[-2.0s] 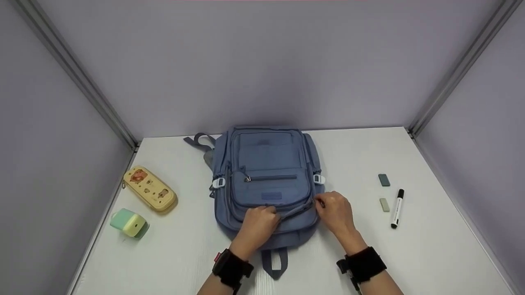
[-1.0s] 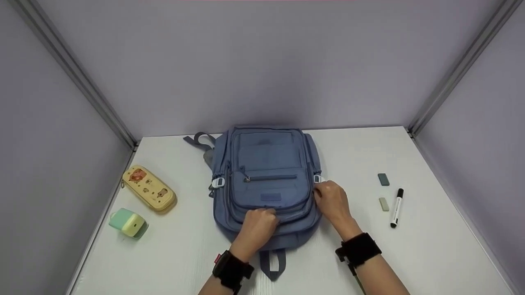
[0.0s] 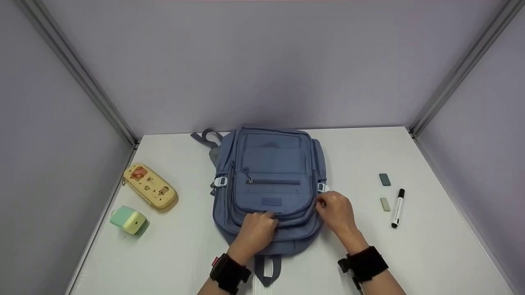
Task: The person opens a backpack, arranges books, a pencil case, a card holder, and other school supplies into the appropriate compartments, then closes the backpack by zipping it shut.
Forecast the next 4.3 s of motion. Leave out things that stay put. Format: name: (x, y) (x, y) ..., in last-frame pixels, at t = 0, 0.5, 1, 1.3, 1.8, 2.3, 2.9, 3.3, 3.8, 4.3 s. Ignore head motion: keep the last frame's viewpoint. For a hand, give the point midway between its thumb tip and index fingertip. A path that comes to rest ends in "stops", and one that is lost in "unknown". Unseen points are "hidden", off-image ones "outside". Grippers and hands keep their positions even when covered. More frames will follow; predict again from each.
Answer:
left hand: (271, 226) (271, 227) (274, 226) (273, 222) (269, 202) (273, 195) (247, 190) (246, 171) (238, 159) (195, 178)
right hand: (318, 201) (319, 179) (317, 169) (316, 177) (292, 202) (301, 192) (302, 190) (300, 185) (297, 159) (299, 148)

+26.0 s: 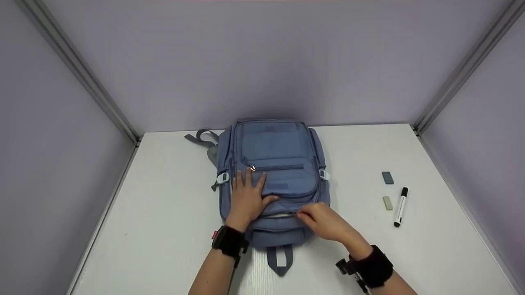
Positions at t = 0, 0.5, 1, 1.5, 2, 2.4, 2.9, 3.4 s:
left hand: (270, 185) (270, 187) (285, 219) (281, 224) (278, 224) (259, 221) (241, 217) (261, 221)
right hand: (296, 217) (289, 221) (295, 221) (291, 221) (291, 214) (292, 213) (292, 213) (273, 216)

